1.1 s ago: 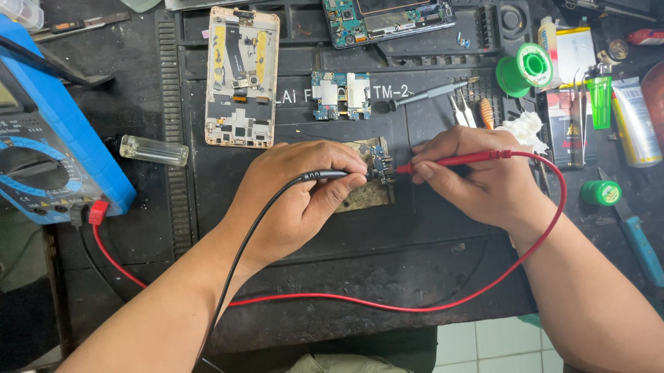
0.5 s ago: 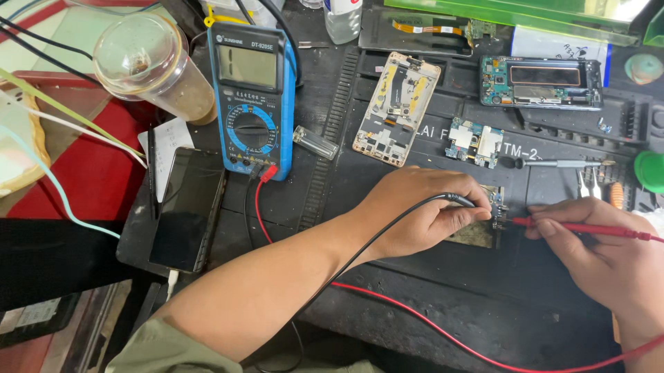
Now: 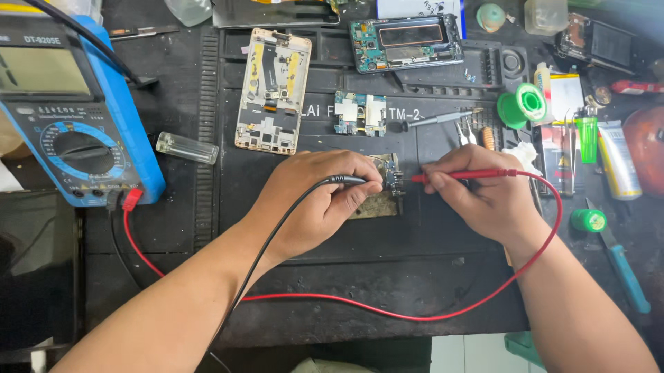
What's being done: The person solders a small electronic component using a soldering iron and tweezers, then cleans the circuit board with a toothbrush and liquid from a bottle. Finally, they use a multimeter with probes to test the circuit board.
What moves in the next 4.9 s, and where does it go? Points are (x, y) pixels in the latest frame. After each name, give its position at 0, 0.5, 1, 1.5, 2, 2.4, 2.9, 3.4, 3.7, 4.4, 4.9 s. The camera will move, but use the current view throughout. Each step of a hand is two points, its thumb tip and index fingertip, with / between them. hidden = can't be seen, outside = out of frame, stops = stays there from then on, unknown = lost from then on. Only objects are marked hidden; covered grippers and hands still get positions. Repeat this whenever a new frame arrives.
black multimeter probe: (355, 180) (353, 180) (353, 180) (353, 179) (353, 180) (353, 178) (353, 179) (352, 177) (353, 177) (357, 175) (350, 166)
left hand: (376, 184)/(375, 184) (378, 184)/(376, 183) (376, 183)/(376, 184) (377, 184)/(376, 183) (377, 183)/(376, 182) (377, 184)/(374, 182) (378, 184)/(376, 183) (376, 183)/(375, 182) (377, 183)/(376, 180) (373, 180)/(374, 178) (368, 169)/(371, 169)
right hand: (433, 174)/(435, 177) (431, 175)/(432, 175) (430, 173)/(430, 172) (429, 177)/(427, 173) (431, 184)/(436, 191) (427, 186)/(430, 191) (428, 185)/(429, 189) (428, 185)/(430, 191) (428, 186)/(431, 193) (431, 182)/(432, 187) (428, 179)/(429, 176)

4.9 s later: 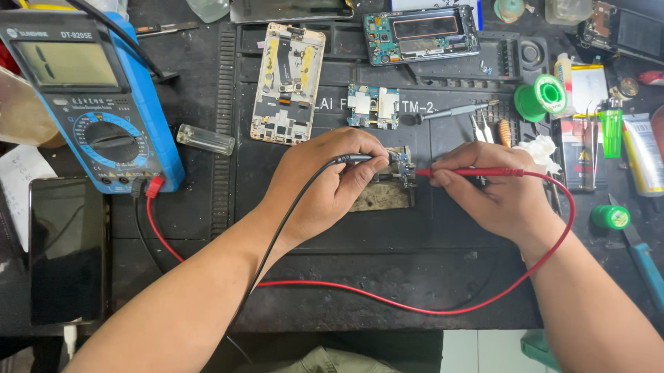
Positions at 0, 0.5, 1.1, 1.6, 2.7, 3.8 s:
red multimeter probe: (470, 172) (472, 169) (459, 179) (454, 184) (455, 183) (469, 186)
right hand: (440, 172)/(442, 169) (439, 169)/(440, 164) (430, 173)/(429, 169) (427, 178)/(427, 173) (426, 176)/(429, 172) (436, 180)/(443, 178)

